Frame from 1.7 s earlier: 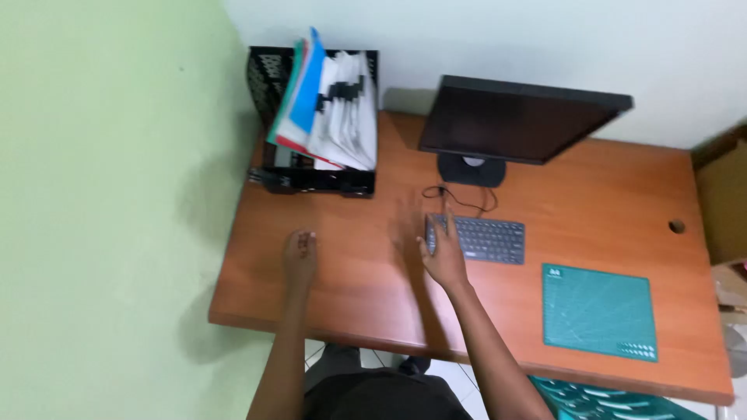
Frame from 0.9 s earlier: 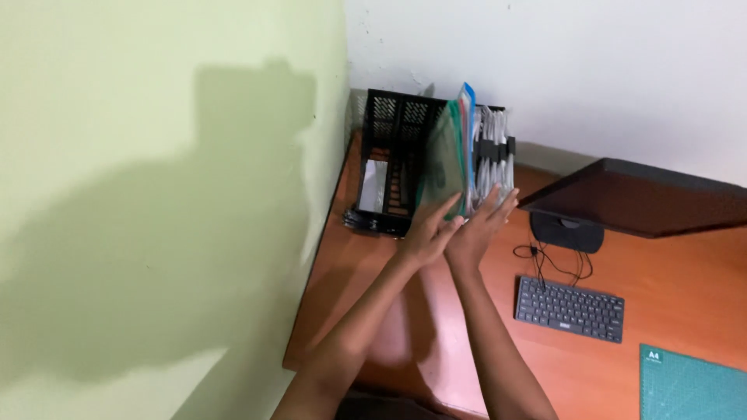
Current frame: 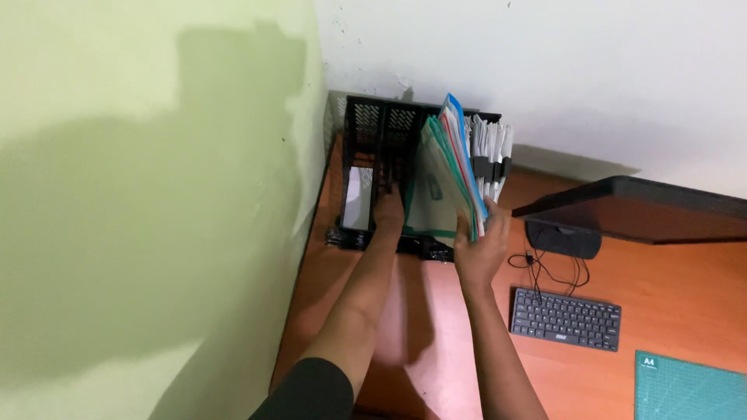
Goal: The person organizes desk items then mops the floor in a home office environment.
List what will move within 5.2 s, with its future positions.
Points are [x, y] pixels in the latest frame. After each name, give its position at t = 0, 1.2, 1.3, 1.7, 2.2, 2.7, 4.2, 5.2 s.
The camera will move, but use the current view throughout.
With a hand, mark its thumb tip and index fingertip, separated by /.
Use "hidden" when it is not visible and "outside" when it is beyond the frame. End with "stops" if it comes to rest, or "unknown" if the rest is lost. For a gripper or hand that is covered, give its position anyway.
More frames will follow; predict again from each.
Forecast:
long black bar-shaped device: hidden [389, 291] [390, 280] [396, 276] [391, 284] [367, 322] outside outside
black file organizer with papers: [414, 181] [414, 181] [434, 183] [432, 189] [432, 185] [428, 188] [428, 188] hidden
left hand: [394, 196]/[393, 186] [363, 285]/[363, 275] [368, 270]/[368, 252] [374, 259]/[367, 248] [368, 270]/[358, 258] [353, 338]/[351, 335] outside outside
right hand: [460, 212]/[487, 200] [449, 270]/[476, 251] [447, 268]/[470, 251] [448, 265]/[461, 264] [457, 261]/[465, 260] [442, 354]/[456, 334] outside outside

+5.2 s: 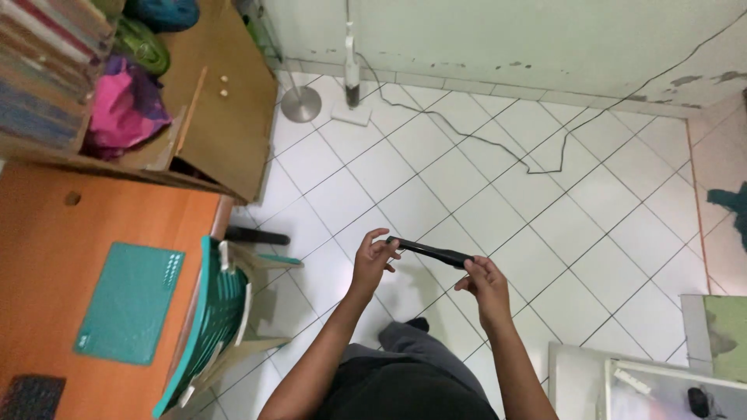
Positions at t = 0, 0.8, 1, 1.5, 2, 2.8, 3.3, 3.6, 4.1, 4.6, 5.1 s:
long black bar-shaped device: [432, 252] [591, 175] [630, 164] [710, 202] [684, 276] [669, 292] [735, 300] outside outside outside [706, 349]
black wired mouse: [698, 401] [698, 401] [698, 401] [698, 401] [698, 401] [678, 387] outside outside outside outside [714, 335]
left hand: [397, 243]/[391, 234] [590, 183]/[576, 186] [624, 168]/[609, 173] [704, 202]/[694, 208] [676, 280]/[671, 277] [664, 297]/[658, 293] [712, 312]/[718, 307] outside outside outside [681, 340]/[679, 344]
right hand: [469, 262]/[468, 260] [605, 287]/[594, 287] [624, 322]/[613, 322] [652, 360]/[640, 358] [631, 362]/[626, 370] [644, 364]/[648, 398] [711, 347]/[696, 359] outside outside [644, 334]/[645, 338] [534, 319]/[529, 322]

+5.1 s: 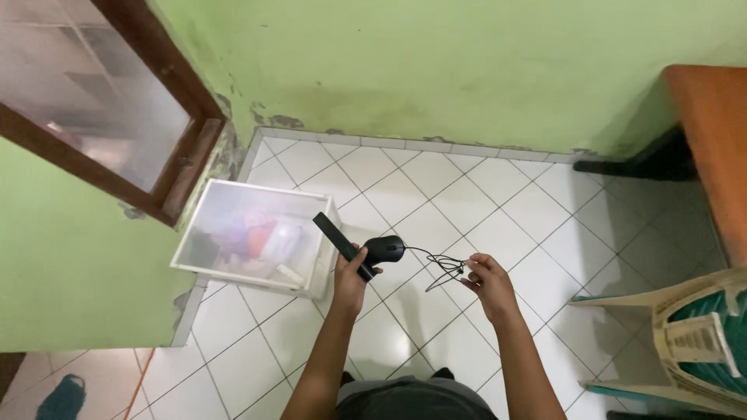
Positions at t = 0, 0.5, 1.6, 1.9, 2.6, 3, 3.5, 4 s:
long black bar-shaped device: [343, 245] [435, 219] [525, 112] [585, 88] outside outside outside outside
black wired mouse: [384, 250] [500, 219] [617, 82] [716, 54] outside outside outside outside
left hand: [362, 250]/[357, 248] [451, 223]/[446, 223] [542, 119]/[536, 122] [603, 95]/[594, 99] outside outside outside outside
right hand: [470, 262]/[470, 260] [542, 274]/[540, 266] outside outside outside outside outside outside

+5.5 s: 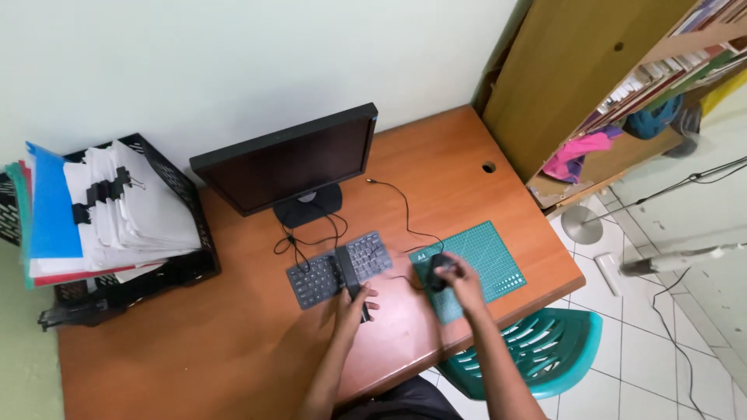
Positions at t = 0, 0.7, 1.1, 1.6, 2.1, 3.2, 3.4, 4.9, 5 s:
long black bar-shaped device: [351, 280] [339, 272] [338, 262] [323, 254] [327, 242] [337, 247] [337, 246] [250, 294] [256, 292]
black wired mouse: [439, 272] hidden hidden hidden hidden [462, 279] [454, 272] [415, 227] [415, 227]
left hand: [367, 285]/[366, 287] [353, 279]/[351, 282] [352, 270]/[350, 273] [337, 263]/[334, 266] [339, 255]/[332, 254] [344, 263]/[336, 261] [344, 263]/[336, 262] [261, 305]/[255, 300] [267, 304]/[254, 298]
right hand: [438, 271]/[444, 254] [452, 263]/[455, 251] [409, 223]/[417, 219] [394, 163]/[396, 163] [406, 209]/[411, 210] [415, 268]/[413, 246] [445, 276]/[461, 247] [355, 276]/[355, 264] [353, 280]/[352, 268]

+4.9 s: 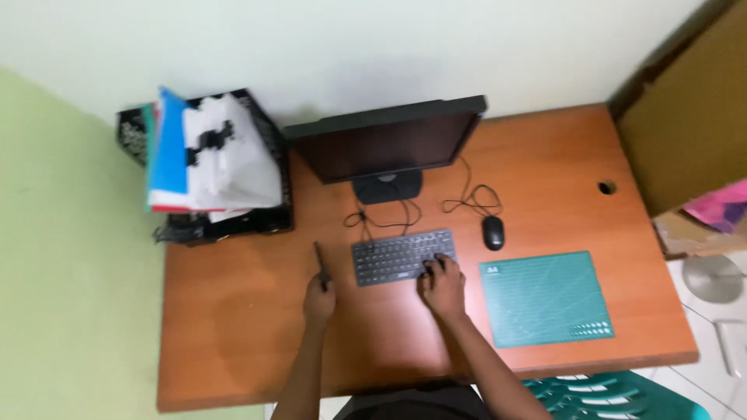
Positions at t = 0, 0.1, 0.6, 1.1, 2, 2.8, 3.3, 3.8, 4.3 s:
long black bar-shaped device: [321, 266] [327, 266] [344, 277] [344, 277] [344, 277] hidden hidden hidden hidden
left hand: [328, 279]/[323, 273] [334, 280]/[323, 271] [356, 330]/[347, 311] [393, 351]/[388, 333] outside outside outside outside unknown
right hand: [425, 276]/[427, 263] [422, 279]/[424, 266] [405, 320]/[408, 296] [488, 342]/[495, 321] outside outside outside outside outside

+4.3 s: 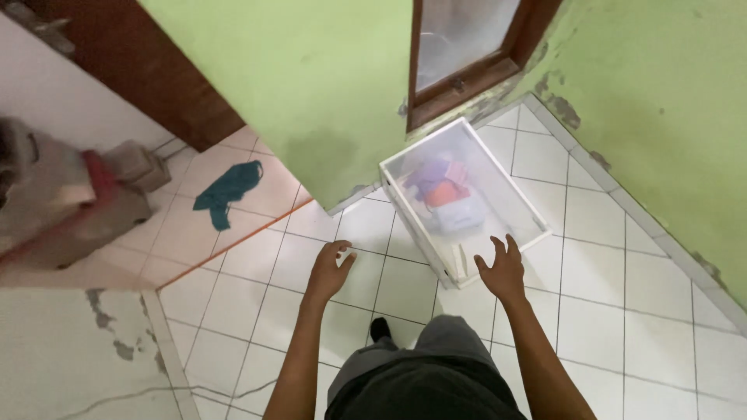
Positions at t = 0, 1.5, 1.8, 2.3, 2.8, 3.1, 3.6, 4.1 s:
translucent plastic storage box: [463, 202] [463, 202] [463, 202] [464, 206] [484, 233] [526, 260] [541, 275] [564, 295]
left hand: [355, 255]/[350, 245] [404, 192]/[414, 185] [401, 189]/[412, 183] [402, 198]/[415, 190] [410, 220]/[429, 214] [458, 227]/[472, 225] [484, 210]/[509, 222] [501, 234]/[534, 241]
right hand: [476, 258]/[493, 237] [428, 248]/[446, 257] [425, 246]/[442, 254] [433, 259]/[450, 252] [450, 288]/[470, 281] [489, 312]/[509, 312] [511, 296]/[522, 320] [543, 324]/[561, 345]

